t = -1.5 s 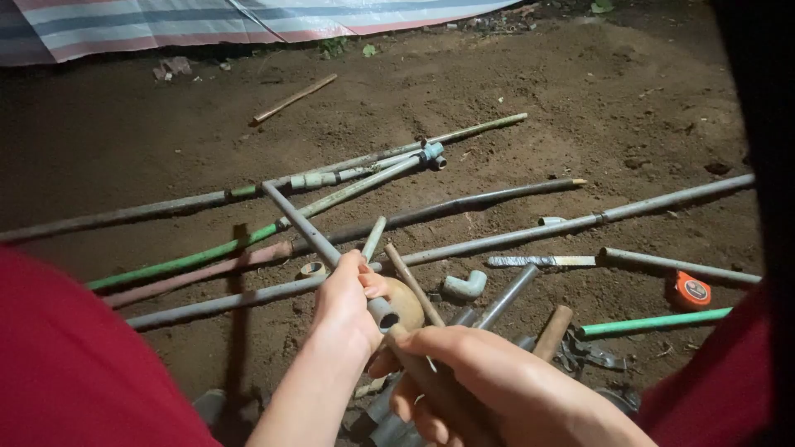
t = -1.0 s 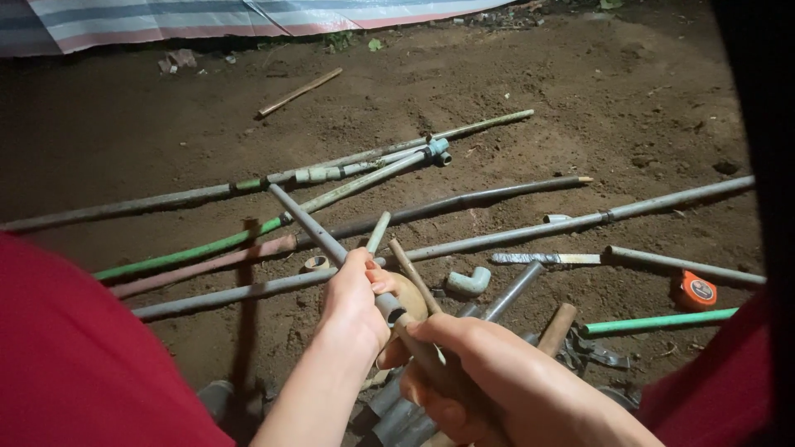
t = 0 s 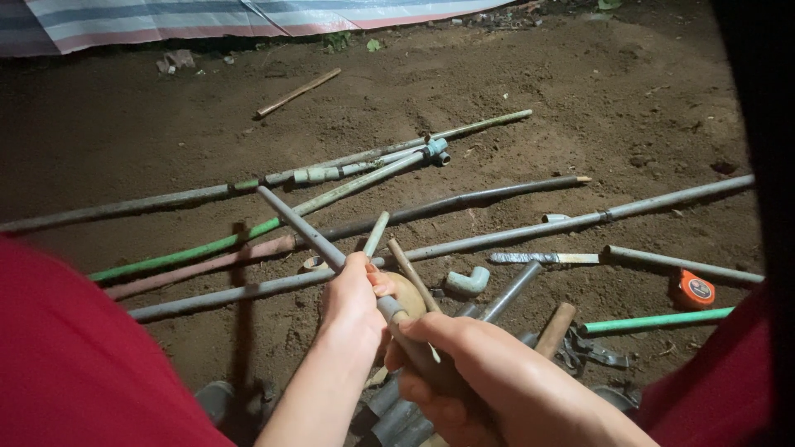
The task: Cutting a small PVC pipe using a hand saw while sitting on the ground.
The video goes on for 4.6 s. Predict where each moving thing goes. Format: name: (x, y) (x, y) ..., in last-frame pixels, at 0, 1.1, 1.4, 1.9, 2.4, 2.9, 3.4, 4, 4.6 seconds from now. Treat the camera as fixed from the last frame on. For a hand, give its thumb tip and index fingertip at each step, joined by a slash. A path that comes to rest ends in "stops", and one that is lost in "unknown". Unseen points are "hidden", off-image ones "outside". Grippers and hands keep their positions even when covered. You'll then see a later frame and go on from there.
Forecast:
gray PVC pipe: (329, 252) (311, 238) (310, 242) (305, 227) (315, 226) (306, 210) (301, 231) (277, 215) (275, 217)
left hand: (359, 257)/(368, 267) (349, 249)/(356, 258) (345, 251)/(355, 260) (341, 236)/(349, 249) (346, 232)/(356, 248) (343, 224)/(349, 238) (342, 243)/(361, 252) (340, 245)/(347, 248) (333, 241)/(344, 251)
right hand: (410, 326)/(404, 368) (419, 315)/(407, 359) (415, 315)/(409, 358) (415, 319)/(407, 353) (412, 314)/(403, 353) (418, 318)/(409, 339) (421, 310)/(386, 341) (418, 312)/(423, 356) (414, 311)/(427, 356)

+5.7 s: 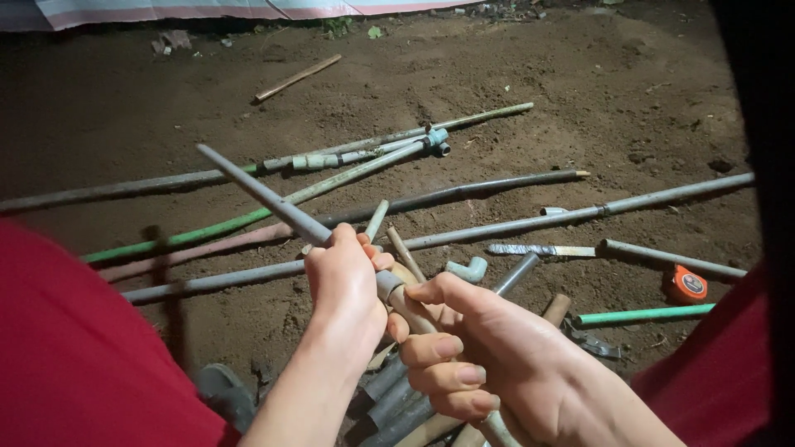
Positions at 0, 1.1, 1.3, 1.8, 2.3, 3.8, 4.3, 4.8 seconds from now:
gray PVC pipe: (298, 220) (307, 206) (303, 209) (302, 209) (304, 207) (292, 202) (301, 206) (332, 209)
left hand: (341, 233)/(360, 237) (347, 221)/(370, 235) (346, 223)/(370, 240) (349, 223)/(371, 237) (350, 221)/(374, 239) (346, 228)/(372, 244) (350, 228)/(376, 247) (347, 213)/(365, 237)
right hand: (418, 292)/(405, 325) (417, 299)/(393, 325) (421, 299)/(395, 332) (417, 299)/(436, 341) (424, 293)/(449, 349) (404, 315)/(400, 369) (403, 333)/(405, 353) (388, 316)/(388, 350)

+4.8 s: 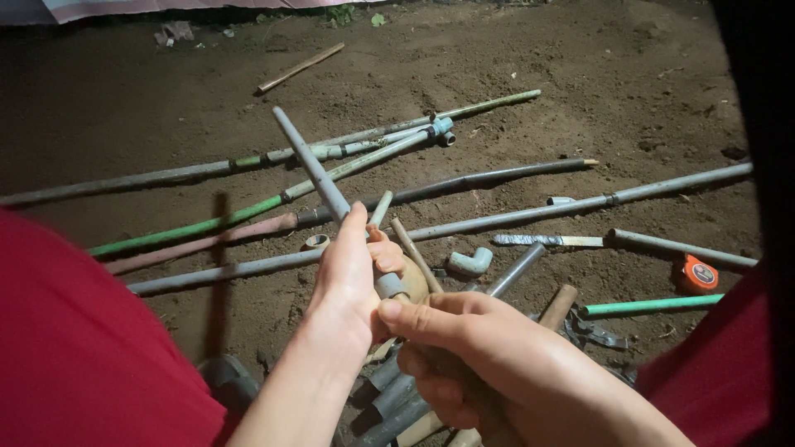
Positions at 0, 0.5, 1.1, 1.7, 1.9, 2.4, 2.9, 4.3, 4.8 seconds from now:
gray PVC pipe: (335, 202) (324, 201) (312, 189) (317, 194) (325, 184) (334, 205) (328, 192) (348, 256) (356, 280)
pale pipe with tapered tan end: (460, 375) (461, 370) (452, 371) (459, 381) (456, 380) (465, 376) (469, 370) (494, 350) (510, 344)
left hand: (350, 206)/(368, 230) (361, 211)/(377, 228) (361, 222)/(380, 244) (369, 229)/(386, 250) (375, 221)/(391, 238) (378, 225)/(397, 244) (382, 225)/(398, 242) (400, 277)/(412, 286) (431, 251)/(460, 284)
right hand: (393, 309)/(392, 344) (407, 319)/(390, 383) (399, 338)/(398, 378) (408, 355)/(430, 374) (408, 344)/(408, 356) (417, 324)/(411, 355) (424, 315)/(429, 346) (442, 272)/(425, 324) (493, 237)/(475, 322)

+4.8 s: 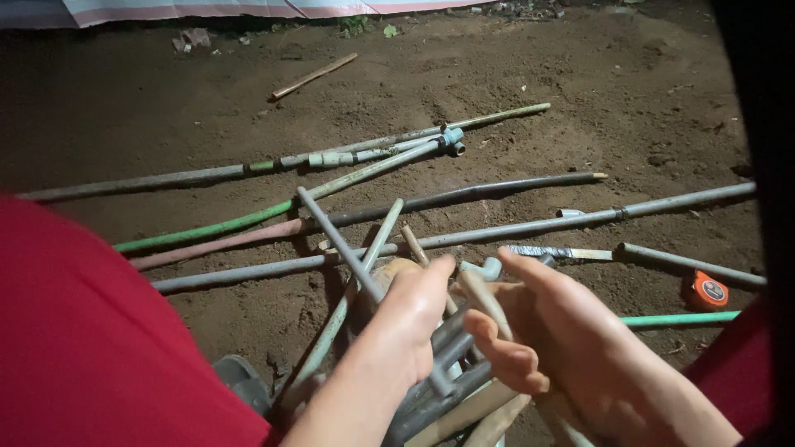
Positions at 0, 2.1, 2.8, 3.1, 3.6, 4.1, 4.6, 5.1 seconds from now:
gray PVC pipe: (369, 286) (264, 303) stops
pale pipe with tapered tan end: (522, 353) (496, 369) (502, 361) (493, 368) (491, 370) (504, 356) (514, 364) (504, 338)
left hand: (443, 258)/(471, 291) (461, 379)/(493, 396) (450, 278)/(500, 291) (453, 282)/(484, 316) (450, 297)/(466, 312) (448, 262)/(507, 298) (465, 277)/(506, 301) (418, 240)/(465, 225)
right hand: (505, 246)/(488, 330) (466, 282)/(485, 279) (479, 294)/(460, 294) (469, 307)/(463, 294) (459, 324)/(466, 307) (475, 296)/(458, 298) (483, 337)/(513, 401) (481, 260)/(446, 295)

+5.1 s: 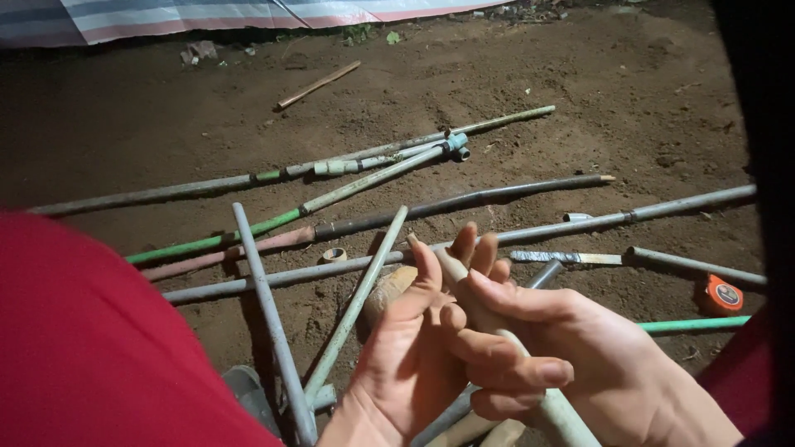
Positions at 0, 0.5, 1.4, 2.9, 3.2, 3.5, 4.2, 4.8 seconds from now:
pale pipe with tapered tan end: (509, 348) (514, 353) (514, 371) (491, 389) (509, 379) (513, 380) (509, 357) (508, 361)
left hand: (421, 249)/(469, 233) (429, 256)/(468, 251) (446, 296)/(456, 272) (447, 312)/(481, 339) (451, 276)/(504, 289) (454, 271)/(489, 279) (442, 264)/(506, 261) (438, 270)/(463, 277)
right hand: (484, 269)/(450, 305) (471, 291)/(450, 323) (462, 342)/(444, 366) (451, 358)/(452, 380) (470, 348)/(451, 351) (469, 352)/(457, 360) (481, 279)/(466, 323) (473, 292)/(450, 284)

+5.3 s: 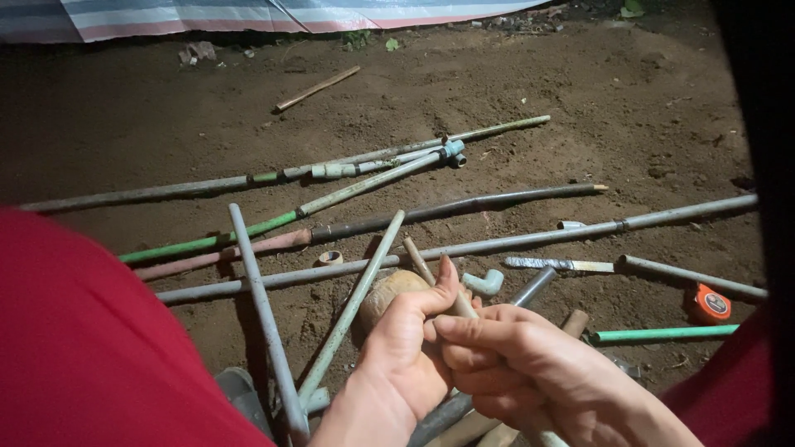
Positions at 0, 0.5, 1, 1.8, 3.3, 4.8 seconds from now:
pale pipe with tapered tan end: (504, 370) (496, 376) (491, 379) (506, 371) (504, 381) (440, 379)
left hand: (447, 276)/(463, 283) (445, 276)/(465, 307) (446, 288)/(453, 285) (432, 259)/(475, 272) (449, 286)/(481, 291) (312, 357)/(310, 367)
right hand: (445, 326)/(492, 353) (445, 341)/(467, 365) (441, 343)/(442, 369) (472, 301)/(453, 298) (461, 312)/(477, 348) (412, 330)/(405, 386)

